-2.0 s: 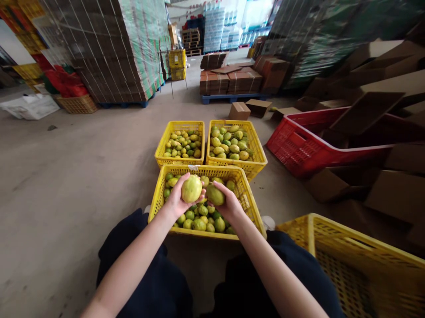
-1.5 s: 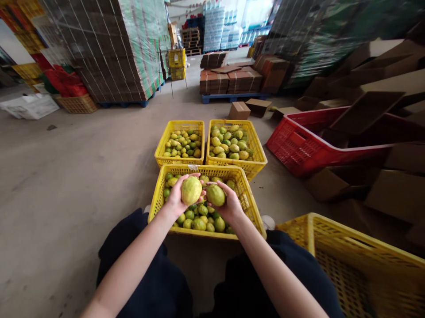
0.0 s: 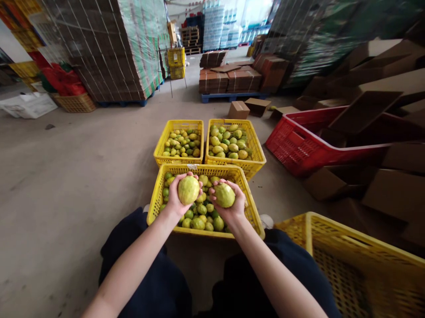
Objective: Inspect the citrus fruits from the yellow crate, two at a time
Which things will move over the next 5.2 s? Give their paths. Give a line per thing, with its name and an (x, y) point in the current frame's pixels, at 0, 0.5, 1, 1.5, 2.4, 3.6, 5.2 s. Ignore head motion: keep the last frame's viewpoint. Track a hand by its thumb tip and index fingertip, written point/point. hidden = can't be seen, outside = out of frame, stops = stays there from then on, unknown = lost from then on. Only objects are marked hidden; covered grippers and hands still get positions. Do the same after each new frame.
large yellow-green lemon: (188, 189) (190, 184) (195, 184) (194, 184) (195, 186) (195, 191) hidden
small yellow-green lemon: (224, 195) (221, 192) (217, 194) (217, 196) (214, 196) (217, 193) (198, 190)
left hand: (187, 174)/(190, 175) (187, 171)/(191, 172) (192, 175)/(197, 168) (189, 171)/(198, 171) (191, 174)/(198, 171) (194, 177)/(199, 175) (198, 183)/(200, 178)
right hand: (226, 183)/(224, 182) (222, 181)/(220, 181) (218, 184)/(215, 183) (218, 184)/(215, 184) (215, 185)/(212, 184) (218, 182)/(212, 180) unknown

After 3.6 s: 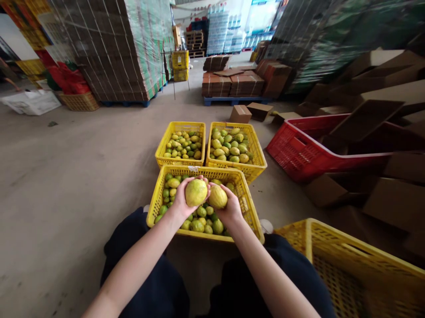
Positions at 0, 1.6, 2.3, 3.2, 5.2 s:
large yellow-green lemon: (196, 193) hidden (226, 188) (213, 189) (255, 206)
small yellow-green lemon: (218, 196) (199, 192) (195, 188) (194, 185) (190, 162)
left hand: (196, 179)/(200, 177) (199, 185)/(201, 180) (189, 178)/(196, 178) (187, 174)/(196, 175) (178, 147)/(181, 151)

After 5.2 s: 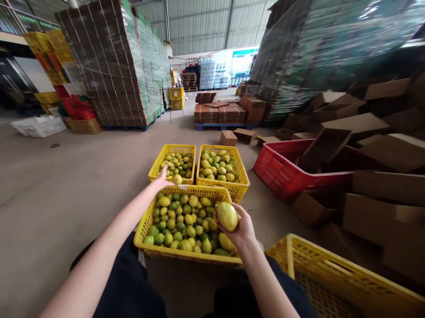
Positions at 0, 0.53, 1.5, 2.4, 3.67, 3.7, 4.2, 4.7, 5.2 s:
large yellow-green lemon: (227, 216) (204, 218) hidden hidden hidden hidden hidden hidden hidden
yellow lemon: hidden hidden hidden hidden hidden hidden (189, 217) (202, 185) (197, 198)
left hand: (166, 166)/(169, 169) (168, 214)/(165, 217) (159, 217)/(158, 215) (164, 216)/(162, 214) (170, 190)/(165, 180) (170, 189)/(165, 180) (171, 189)/(166, 180) (179, 191)/(173, 181) (177, 186)/(176, 183)
right hand: (229, 205)/(225, 203) (208, 206)/(202, 207) (210, 203)/(212, 203) (202, 249)/(202, 241) unknown

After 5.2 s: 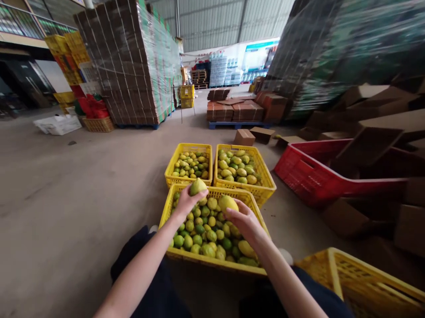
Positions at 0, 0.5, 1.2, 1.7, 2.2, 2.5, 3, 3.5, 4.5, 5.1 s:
half-green, half-yellow lemon: (198, 188) (210, 200) (203, 206) (203, 206) (205, 207) (205, 210) (207, 211) (208, 212) (199, 201) (205, 209)
yellow lemon: (228, 206) (228, 207) (236, 221) (237, 222) (236, 221) (234, 222) (234, 223) (233, 223) (234, 218) (234, 224)
left hand: (206, 192)/(202, 188) (220, 205)/(211, 193) (203, 193)/(208, 196) (204, 194)/(208, 196) (207, 195)/(211, 198) (207, 196)/(212, 201) (208, 197)/(214, 202) (210, 198)/(216, 204) (197, 187)/(203, 190) (206, 195)/(210, 200)
right hand: (225, 210)/(227, 201) (224, 213)/(229, 203) (235, 206)/(230, 208) (235, 208)/(232, 211) (234, 207)/(231, 211) (233, 208)/(229, 211) (231, 208)/(228, 211) (231, 208)/(227, 211) (235, 207)/(231, 203) (230, 208)/(230, 211)

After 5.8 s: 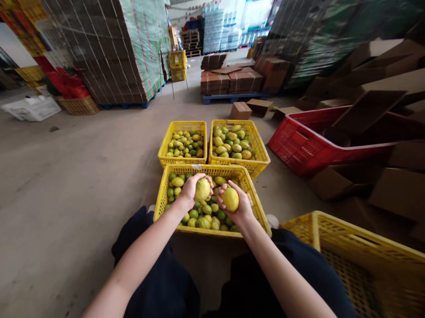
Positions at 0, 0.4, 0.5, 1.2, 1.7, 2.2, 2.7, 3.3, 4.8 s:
half-green, half-yellow lemon: (203, 189) (203, 189) (203, 189) (202, 188) (201, 188) (198, 189) (198, 188) (196, 187) (221, 186)
yellow lemon: (230, 199) (227, 205) (227, 205) (226, 204) (224, 203) (220, 202) (221, 201) (220, 199) (209, 192)
left hand: (205, 174)/(210, 181) (206, 172)/(211, 182) (206, 172)/(211, 183) (204, 173)/(210, 182) (203, 174)/(210, 182) (200, 173)/(207, 182) (201, 173)/(208, 182) (199, 171)/(203, 177) (207, 184)/(211, 183)
right hand: (227, 182)/(226, 188) (221, 187)/(219, 196) (221, 187)/(219, 196) (221, 188)/(218, 195) (220, 187)/(216, 194) (216, 186)/(212, 193) (216, 186)/(213, 192) (219, 183)/(213, 188) (214, 188)/(220, 175)

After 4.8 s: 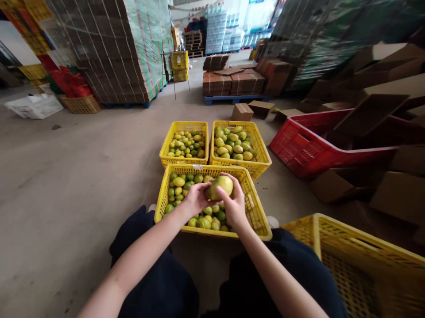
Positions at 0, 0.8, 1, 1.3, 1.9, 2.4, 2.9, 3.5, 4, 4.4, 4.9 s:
half-green, half-yellow lemon: (223, 186) (222, 192) (222, 193) (221, 195) (224, 194) (221, 193) (221, 193) (221, 193) (227, 188) (229, 193) (230, 195)
yellow lemon: (211, 193) (194, 184) (195, 185) (198, 185) (198, 186) (195, 178) (197, 176) (203, 175) (203, 173) (201, 178) (198, 179)
left hand: (209, 185)/(213, 184) (195, 169)/(201, 178) (196, 170)/(204, 180) (199, 171)/(206, 181) (200, 173)/(207, 182) (190, 171)/(198, 169) (191, 171)/(205, 173) (209, 174)/(205, 170) (213, 182)/(206, 167) (203, 169)/(204, 171) (198, 168)/(202, 170)

